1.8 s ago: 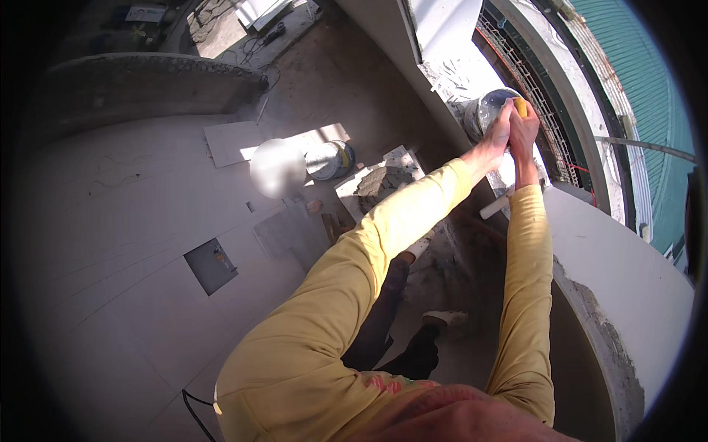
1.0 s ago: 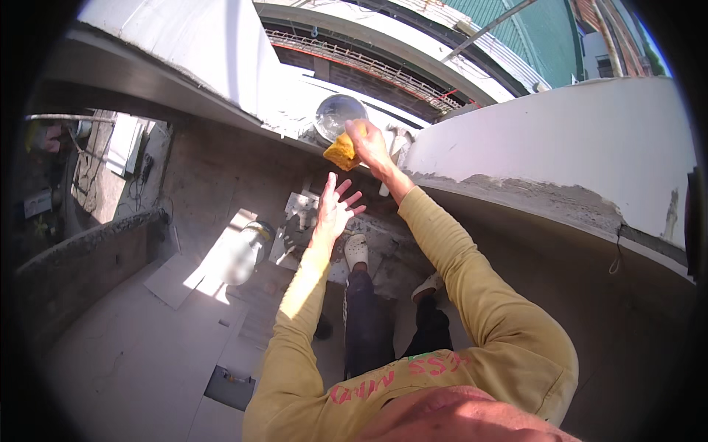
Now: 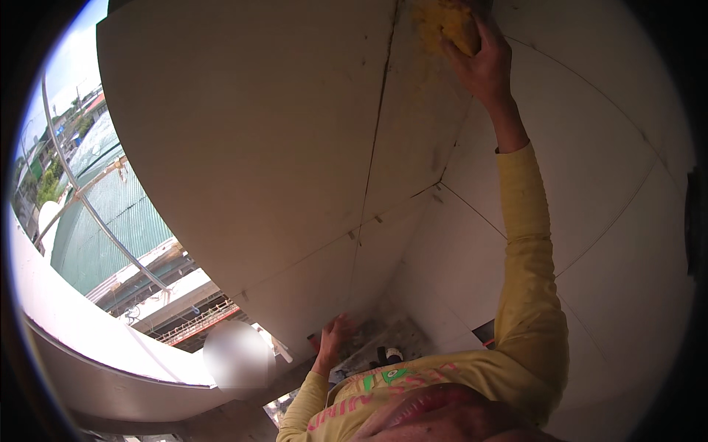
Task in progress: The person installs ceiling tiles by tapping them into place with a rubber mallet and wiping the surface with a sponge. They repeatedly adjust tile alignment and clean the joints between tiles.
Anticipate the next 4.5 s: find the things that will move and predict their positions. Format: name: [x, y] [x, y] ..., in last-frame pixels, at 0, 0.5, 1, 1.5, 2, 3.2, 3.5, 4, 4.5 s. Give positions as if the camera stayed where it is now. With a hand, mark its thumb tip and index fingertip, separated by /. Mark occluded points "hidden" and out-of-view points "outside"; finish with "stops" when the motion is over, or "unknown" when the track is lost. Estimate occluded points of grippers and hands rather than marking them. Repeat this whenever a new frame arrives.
yellow sponge: [451, 27] [407, 24] [439, 100] [399, 168] [370, 214] [378, 230] [380, 234] [447, 17] [414, 176]
left hand: [341, 316]/[346, 315] [338, 343]/[342, 345] [336, 337]/[341, 338] [328, 341]/[332, 341] [315, 341]/[319, 342] [310, 346]/[313, 347] [305, 359]/[307, 360] [319, 336]/[321, 336] [313, 346]/[317, 346]
right hand: [445, 40]/[454, 4] [410, 35]/[408, 4] [453, 110]/[439, 80] [408, 23]/outside [391, 223]/[377, 207] [354, 77]/[339, 66] [383, 227]/[373, 223] [466, 17]/[454, 6] [430, 169]/[414, 162]

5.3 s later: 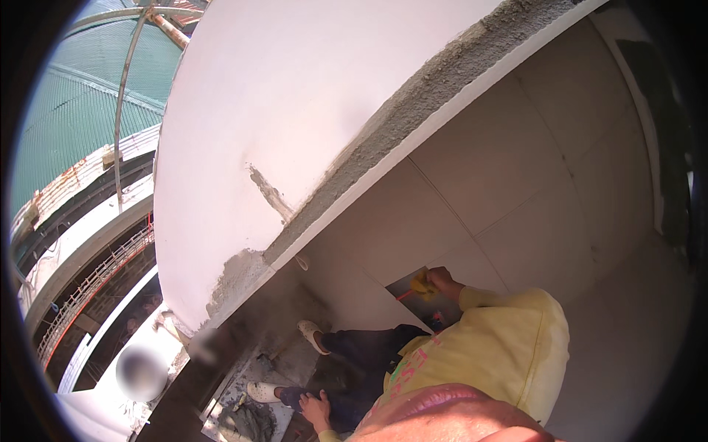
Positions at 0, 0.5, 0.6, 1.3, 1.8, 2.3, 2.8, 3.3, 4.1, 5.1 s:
yellow sponge: [421, 284] [391, 308] [360, 337] [206, 369] [133, 368] [136, 356] [162, 365] [194, 372] [332, 315] [503, 46]
left hand: [323, 392]/[307, 394] [325, 398]/[317, 400] [321, 396]/[313, 397] [337, 432]/[338, 432] [306, 431]/[306, 429] [323, 434]/[324, 431] [328, 433]/[329, 430] [306, 438]/[306, 434] [326, 309]/[316, 313] [411, 234]/[395, 218]
right hand: [426, 278]/[428, 280] [393, 296]/[385, 296] [362, 325]/[346, 326] [151, 374]/[142, 367] [133, 380]/[134, 370] [137, 363]/[132, 361] [130, 364]/[133, 361] [192, 377]/[177, 353] [338, 297]/[325, 276] [492, 57]/[510, 51]

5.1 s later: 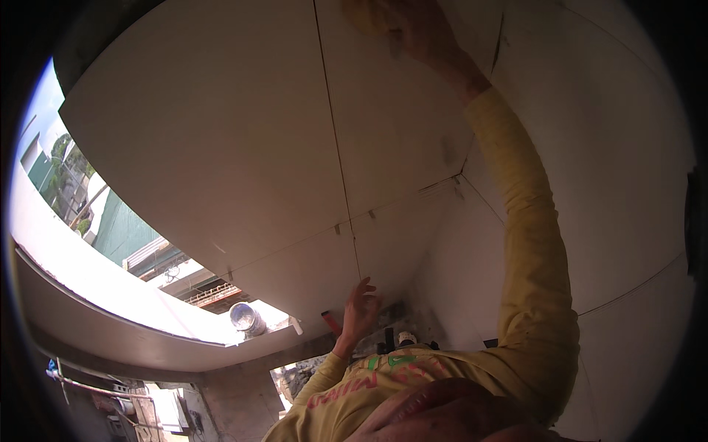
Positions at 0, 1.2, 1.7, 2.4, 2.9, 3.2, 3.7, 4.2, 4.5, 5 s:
yellow sponge: [365, 15] [488, 59] [497, 67] [512, 81] [410, 277] [435, 236] [509, 36] [513, 13] [497, 85] [464, 179]
left hand: [380, 299]/[368, 278] [379, 302]/[372, 287] [369, 309]/[363, 294] [367, 307]/[362, 294] [403, 271]/[412, 271] [429, 272]/[416, 247] [401, 302]/[396, 286] [386, 300]/[381, 286] [390, 299]/[384, 286] [377, 307]/[370, 295]
right hand: [389, 36]/[376, 10] [480, 71]/[492, 66] [507, 22]/[514, 17] [515, 89]/[529, 74] [407, 297]/[425, 268] [445, 251]/[441, 214] [519, 50]/[512, 34] [520, 6]/outside [505, 88]/[497, 75] [470, 180]/[469, 174]

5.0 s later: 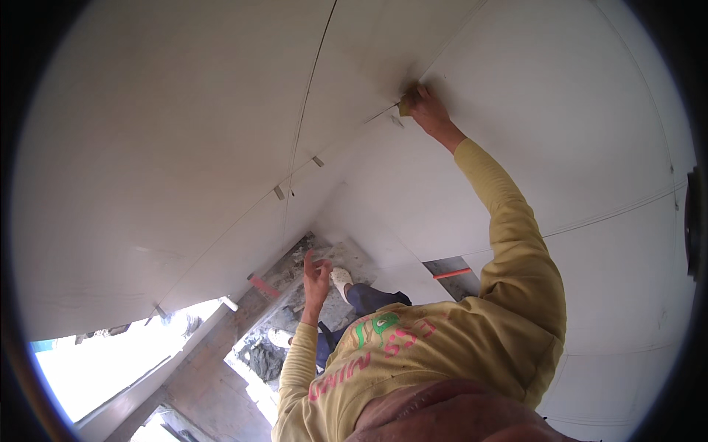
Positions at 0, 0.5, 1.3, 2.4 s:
yellow sponge: [407, 103] [404, 97] [432, 123] [389, 115]
left hand: [328, 263]/[311, 250] [318, 274]/[301, 262] [396, 119]/[397, 125] [378, 125]/[380, 123]
right hand: [415, 104]/[413, 97] [414, 102]/[408, 92] [427, 133]/[445, 114] [387, 121]/[387, 112]

